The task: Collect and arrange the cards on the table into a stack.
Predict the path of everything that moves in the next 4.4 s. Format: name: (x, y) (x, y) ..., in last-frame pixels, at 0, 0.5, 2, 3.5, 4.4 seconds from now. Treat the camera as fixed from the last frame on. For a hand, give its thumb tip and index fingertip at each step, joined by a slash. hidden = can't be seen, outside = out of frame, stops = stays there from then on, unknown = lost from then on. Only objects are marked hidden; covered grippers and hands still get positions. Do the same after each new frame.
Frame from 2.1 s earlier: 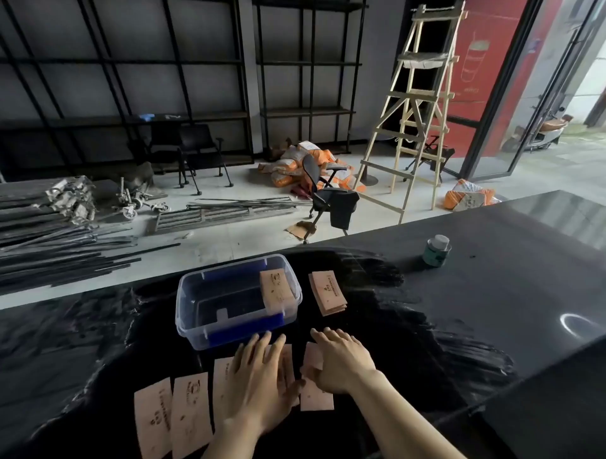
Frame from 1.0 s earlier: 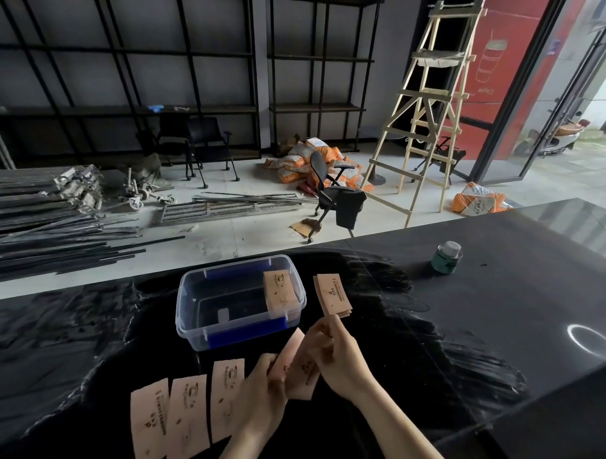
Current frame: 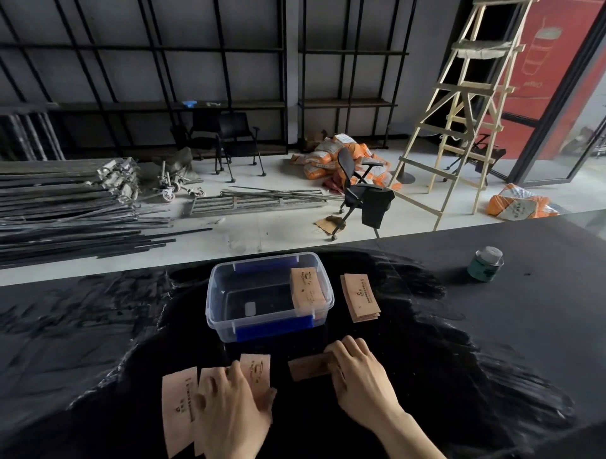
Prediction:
brown printed card: (312, 366) (313, 367) (288, 369) hidden hidden
brown printed card: (255, 380) (255, 373) (250, 367) hidden hidden
brown printed card: (205, 402) (205, 376) hidden hidden hidden
left hand: (281, 382)/(234, 352) (279, 390)/(252, 351) (246, 367)/(252, 347) (268, 362)/(274, 342) (273, 372)/(290, 336)
right hand: (331, 363)/(324, 352) (322, 367)/(323, 330) (300, 365)/(300, 348) (277, 372)/(273, 329) (299, 357)/(296, 335)

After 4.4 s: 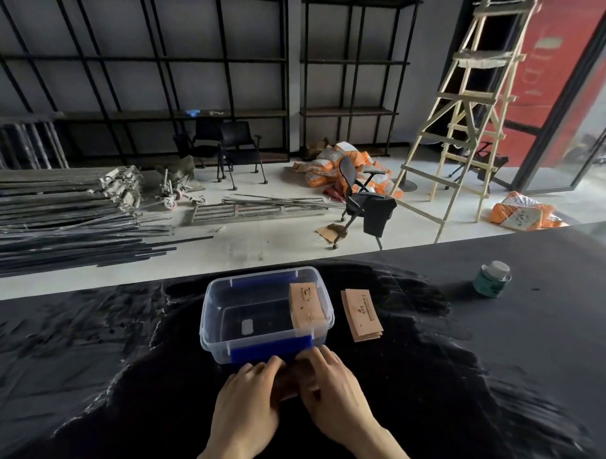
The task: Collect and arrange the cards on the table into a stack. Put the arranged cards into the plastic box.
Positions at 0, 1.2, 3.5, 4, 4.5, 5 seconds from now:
stack of brown cards: (362, 314) (359, 304) (287, 363) (287, 364) (282, 377) (265, 394)
left hand: (270, 398)/(288, 358) (366, 317)/(342, 307) unknown
right hand: (298, 382)/(294, 358) (369, 306)/(368, 305) (316, 345)/(290, 348) unknown

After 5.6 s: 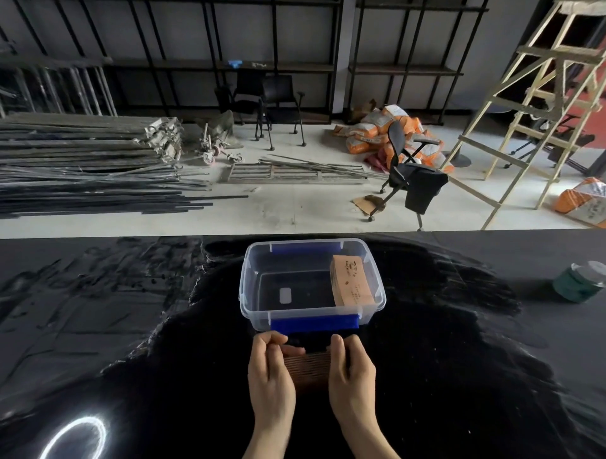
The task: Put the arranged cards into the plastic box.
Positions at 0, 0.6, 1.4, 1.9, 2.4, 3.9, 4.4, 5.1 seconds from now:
stack of brown cards: (308, 370) (315, 372) (308, 337) (297, 296) (302, 284) (328, 308) stops
clear plastic box with blue latches: (312, 285) (312, 285) (312, 285) (312, 285) (315, 300) (312, 310) stops
left hand: (270, 346)/(286, 343) (315, 396)/(330, 344) (329, 345)/(310, 327) (302, 293)/(298, 289) (306, 277)/(289, 275) (335, 307)/(305, 290) (341, 315)/(322, 299) (342, 313)/(336, 283)
right hand: (333, 337)/(329, 357) (335, 338)/(329, 355) (321, 338)/(325, 302) (333, 317)/(339, 276) (337, 357)/(342, 323) (387, 325)/(401, 293) stops

